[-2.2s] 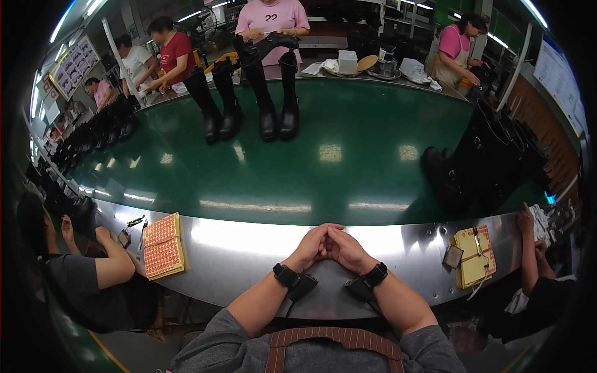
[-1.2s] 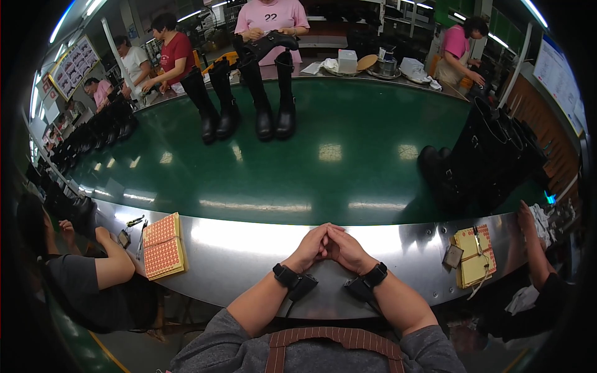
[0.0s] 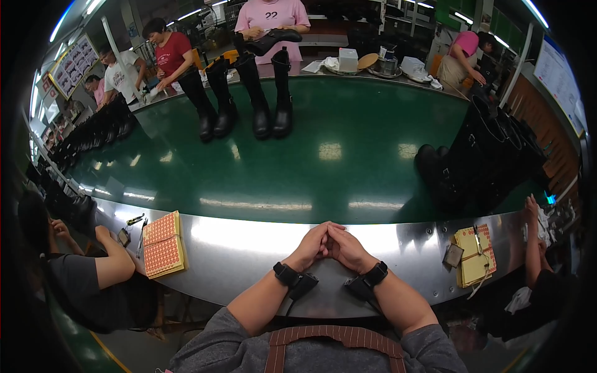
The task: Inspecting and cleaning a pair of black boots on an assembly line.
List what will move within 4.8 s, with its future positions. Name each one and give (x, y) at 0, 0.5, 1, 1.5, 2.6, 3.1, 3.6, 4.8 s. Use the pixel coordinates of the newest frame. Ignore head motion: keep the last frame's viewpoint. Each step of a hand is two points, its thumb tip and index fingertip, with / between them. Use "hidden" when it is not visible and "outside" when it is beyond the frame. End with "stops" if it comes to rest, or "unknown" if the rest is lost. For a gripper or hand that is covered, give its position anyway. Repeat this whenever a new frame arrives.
right hand: (331, 225)/(324, 239) (333, 225)/(329, 240) (335, 225)/(327, 240) (337, 225)/(332, 241) (341, 226)/(339, 244) (342, 226)/(335, 242) (343, 227)/(337, 242) (399, 211)/(414, 192)

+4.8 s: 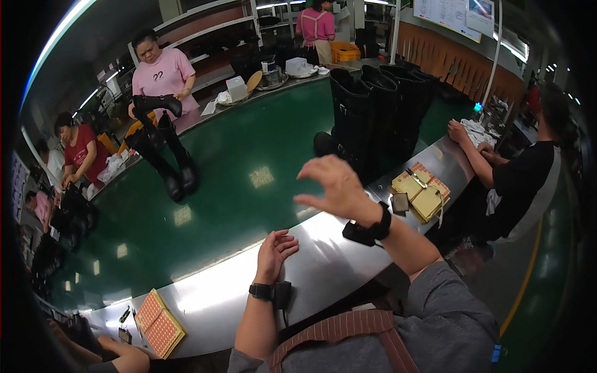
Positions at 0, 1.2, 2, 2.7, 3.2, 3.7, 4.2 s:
black quilted tall boot: (352, 121) (339, 145) (267, 190) (252, 222) (273, 246) (279, 266) (250, 239)
black quilted tall boot: (380, 112) (361, 131) (358, 182) (391, 181) stops
left hand: (272, 233)/(287, 233) (309, 242)/(289, 217) (297, 228)/(292, 222) (268, 286)/(190, 278) (306, 320)/(305, 291) outside/(300, 347) (271, 268)/(186, 298)
right hand: (303, 201)/(308, 180) (333, 93)/(359, 86) (340, 240)/(369, 196) (396, 219)/(413, 205) (313, 246)/(305, 196) (306, 217)/(305, 220) (302, 236)/(299, 226)

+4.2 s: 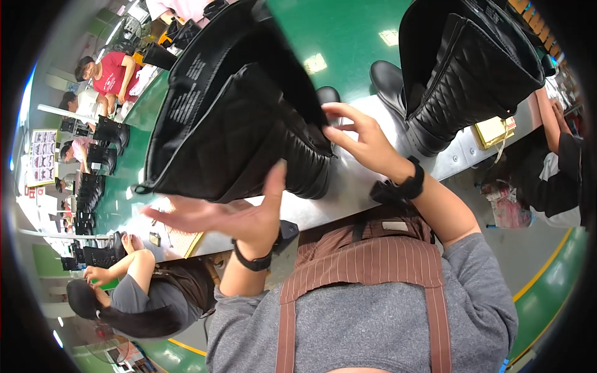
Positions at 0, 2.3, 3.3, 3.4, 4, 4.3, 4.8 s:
black quilted tall boot: (252, 126) (249, 115) (249, 115) (249, 115) (249, 115) (249, 115) (259, 112)
black quilted tall boot: (457, 84) (457, 69) (461, 63) (461, 62) (474, 64) (449, 71) (447, 70)
left hand: (273, 164)/(152, 207) (416, 129)/(416, 141) (468, 69)/(470, 95) (467, 68)/(469, 95) (469, 41)/(485, 77) (384, 185)/(383, 189) (333, 181)/(311, 160)
right hand: (328, 126)/(327, 114) (427, 145)/(429, 122) (485, 48)/(486, 18) (487, 46)/(490, 13) (420, 150)/(422, 130) (421, 154)/(420, 134) (417, 155)/(420, 129)

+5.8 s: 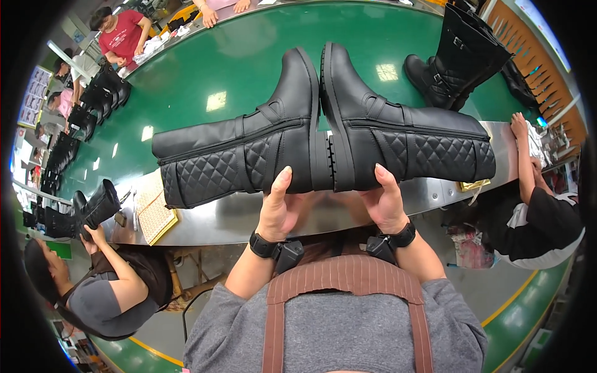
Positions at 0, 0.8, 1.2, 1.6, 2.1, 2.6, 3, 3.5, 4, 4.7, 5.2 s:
black quilted tall boot: (247, 149) (224, 164) (215, 174) (187, 174) (246, 174) (392, 156) (340, 65) (263, 59) (273, 63) (273, 64) (271, 56)
black quilted tall boot: (401, 138) (424, 146) (435, 151) (276, 159) (344, 182) (362, 84) (415, 53) (341, 46) (339, 51) (339, 52) (340, 42)
left hand: (282, 170)/(304, 158) (272, 211)/(276, 179) (266, 219)/(265, 194) (316, 194)/(314, 179) (311, 168)/(301, 131) (280, 116)/(310, 113) (269, 119)/(298, 110) (251, 118)/(268, 107) (255, 117)/(270, 109) (257, 118)/(264, 112) (257, 120)/(264, 111)
right hand: (378, 168)/(353, 159) (391, 197)/(385, 174) (399, 210)/(395, 180) (336, 184)/(343, 129) (359, 107)/(328, 117) (359, 115)/(325, 118) (367, 105)/(335, 106) (371, 104)/(352, 100) stops

